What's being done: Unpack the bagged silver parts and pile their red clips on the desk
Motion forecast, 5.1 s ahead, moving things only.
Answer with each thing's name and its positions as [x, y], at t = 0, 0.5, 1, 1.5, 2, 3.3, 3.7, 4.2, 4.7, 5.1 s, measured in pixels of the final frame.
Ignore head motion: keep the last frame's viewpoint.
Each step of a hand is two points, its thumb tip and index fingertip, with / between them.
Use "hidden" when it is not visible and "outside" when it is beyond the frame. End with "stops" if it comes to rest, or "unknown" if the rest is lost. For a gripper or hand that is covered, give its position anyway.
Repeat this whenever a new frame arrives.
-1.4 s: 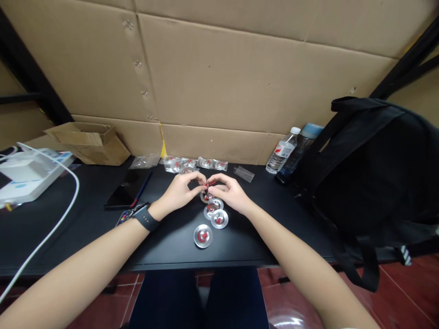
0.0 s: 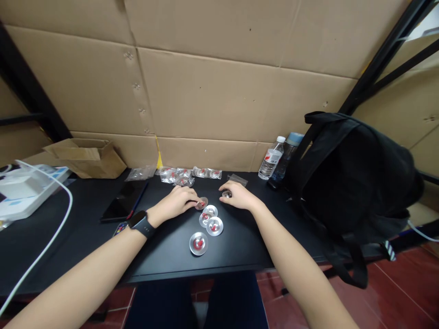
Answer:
round silver disc: [202, 204] [203, 204] [200, 205] [202, 193] [220, 191] hidden hidden hidden hidden hidden
round silver disc: [204, 220] [204, 220] [204, 220] [204, 220] [204, 220] [204, 209] [208, 194] [206, 197] [205, 200] [204, 203]
small red clip: [201, 204] [200, 204] [199, 205] [202, 192] [191, 193] hidden hidden hidden hidden hidden
small red clip: [205, 218] [205, 218] [205, 218] [205, 218] [205, 218] [205, 206] [210, 194] [209, 200] [206, 200] [204, 205]
left hand: [200, 204]/[204, 205] [204, 204]/[203, 208] [199, 203]/[197, 205] [201, 192]/[202, 194] [189, 192]/[187, 194] [205, 203]/[207, 204] [201, 192]/[203, 189] [205, 200]/[204, 201] [204, 204]/[204, 203] [202, 210]/[200, 211]
right hand: [221, 199]/[218, 192] [213, 200]/[211, 197] [210, 203]/[206, 199] [201, 206]/[201, 189] [219, 199]/[216, 188] [203, 212]/[202, 203] [207, 204]/[205, 189] [201, 209]/[200, 190] [203, 211]/[200, 192] [203, 217]/[198, 195]

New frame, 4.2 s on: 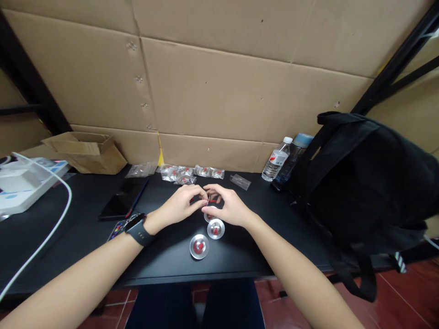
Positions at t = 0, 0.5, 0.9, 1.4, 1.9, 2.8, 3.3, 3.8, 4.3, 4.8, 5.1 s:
round silver disc: [209, 198] [207, 201] [206, 204] [216, 193] [229, 193] stops
small red clip: [211, 201] [208, 202] [205, 206] [195, 197] [189, 201] [190, 203] [190, 203] [192, 206] [193, 208] stops
left hand: [207, 201]/[206, 202] [206, 205]/[206, 204] [203, 211]/[201, 212] [191, 200]/[196, 198] [185, 200]/[186, 201] [188, 202]/[191, 203] [191, 205]/[192, 203] [189, 204]/[190, 206] [192, 208]/[193, 208] stops
right hand: [203, 210]/[202, 191] [205, 213]/[202, 192] [204, 219]/[200, 195] [216, 204]/[212, 189] [227, 199]/[224, 191] [211, 229]/[202, 219] [214, 219]/[206, 215] [214, 219]/[207, 215] [215, 217]/[208, 216] [215, 220]/[209, 217] [214, 221]/[209, 217]

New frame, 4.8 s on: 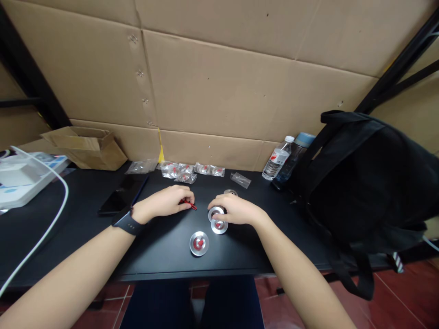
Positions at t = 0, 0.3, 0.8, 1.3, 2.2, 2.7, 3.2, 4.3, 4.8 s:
round silver disc: [215, 213] [215, 213] [216, 214] [215, 214] [215, 213] [216, 214] [216, 214] [213, 200] [208, 204]
left hand: [191, 205]/[191, 207] [191, 206]/[191, 207] [191, 210]/[193, 207] [191, 210]/[193, 207] [176, 199]/[192, 198] [183, 196]/[192, 197] [192, 201]/[196, 203] [198, 198]/[203, 194] [200, 203]/[204, 199]
right hand: [215, 218]/[209, 215] [214, 218]/[209, 214] [215, 222]/[208, 213] [214, 219]/[207, 214] [214, 217]/[208, 213] [215, 217]/[208, 214] [216, 219]/[209, 214] [216, 197]/[210, 193] [212, 201]/[206, 198]

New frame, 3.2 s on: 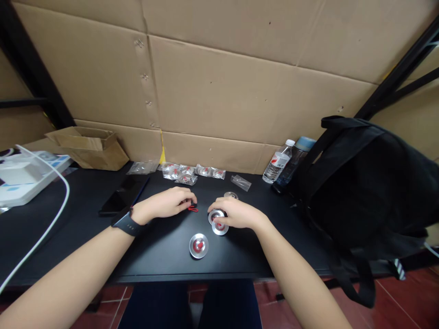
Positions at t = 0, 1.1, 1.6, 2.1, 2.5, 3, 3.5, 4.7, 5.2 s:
round silver disc: [216, 217] [213, 202] [209, 206] [205, 211] [202, 215] [205, 208] [204, 200] [228, 196] [228, 199]
small red clip: hidden [215, 203] [209, 206] [207, 211] [203, 215] [204, 208] [210, 201] [193, 205] hidden
left hand: [192, 202]/[196, 205] [198, 200]/[204, 196] [200, 205]/[204, 201] [200, 208]/[203, 206] [200, 214]/[201, 214] [204, 210]/[201, 212] [200, 201]/[203, 202] [191, 202]/[193, 206] [198, 209]/[200, 212]
right hand: [216, 221]/[209, 216] [217, 199]/[211, 195] [213, 204]/[207, 200] [212, 204]/[206, 202] [210, 212]/[204, 212] [205, 208]/[204, 207] [202, 212]/[203, 195] [227, 201]/[224, 193] [228, 204]/[224, 198]

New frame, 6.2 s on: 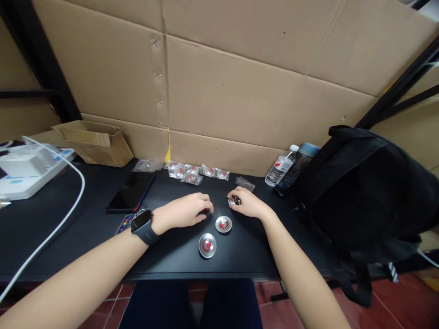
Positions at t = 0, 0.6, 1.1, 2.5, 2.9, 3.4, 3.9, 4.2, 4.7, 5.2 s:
round silver disc: [224, 224] [224, 224] [224, 226] [218, 201] [214, 206] [229, 192] [243, 186] [235, 194] stops
small red clip: [223, 225] [223, 225] [223, 226] [218, 203] [214, 207] [205, 203] [201, 206] hidden hidden hidden
left hand: [205, 216]/[212, 216] [199, 205]/[204, 210] [185, 198]/[202, 203] [215, 204]/[213, 206] [207, 206]/[208, 207] [200, 201]/[205, 202] [200, 203]/[203, 205] [202, 206]/[205, 208] [204, 217]/[207, 219] [205, 260]/[217, 246]
right hand: [231, 206]/[227, 199] [231, 206]/[227, 198] [226, 231]/[218, 223] [217, 216]/[216, 198] [217, 219]/[216, 201] [225, 199]/[228, 190] [236, 189]/[238, 186] [231, 195]/[233, 192] [229, 197]/[230, 194] [236, 194]/[231, 193]

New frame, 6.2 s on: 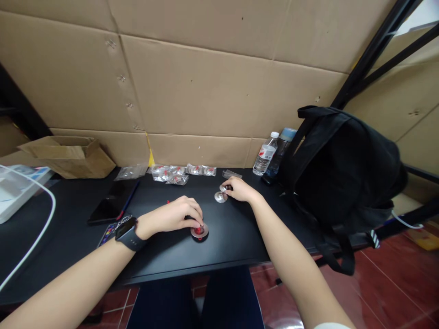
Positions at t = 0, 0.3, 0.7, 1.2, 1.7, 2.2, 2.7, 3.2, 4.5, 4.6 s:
round silver disc: [225, 188] [227, 190] [231, 194] [219, 196] hidden hidden hidden hidden hidden hidden
round silver disc: [200, 231] [199, 231] [200, 230] [198, 228] [196, 200] [194, 196] [201, 189] [219, 191] [217, 199] [216, 199]
small red clip: [199, 230] [199, 231] [200, 230] [198, 228] [200, 202] [199, 198] [189, 193] [188, 203] hidden hidden
left hand: [202, 228]/[204, 229] [202, 230]/[201, 231] [203, 229]/[201, 230] [202, 225]/[198, 228] [195, 197]/[196, 200] [195, 191]/[194, 197] [194, 190]/[189, 196] [188, 198]/[184, 203] [183, 196]/[184, 191] [183, 195]/[184, 191]
right hand: [227, 191]/[221, 189] [227, 194]/[225, 192] [230, 200]/[227, 189] [219, 197]/[215, 189] [200, 209]/[198, 191] [192, 207]/[192, 188] [202, 198]/[199, 181] [221, 198]/[215, 187] [219, 207]/[214, 200] [218, 207]/[213, 201]

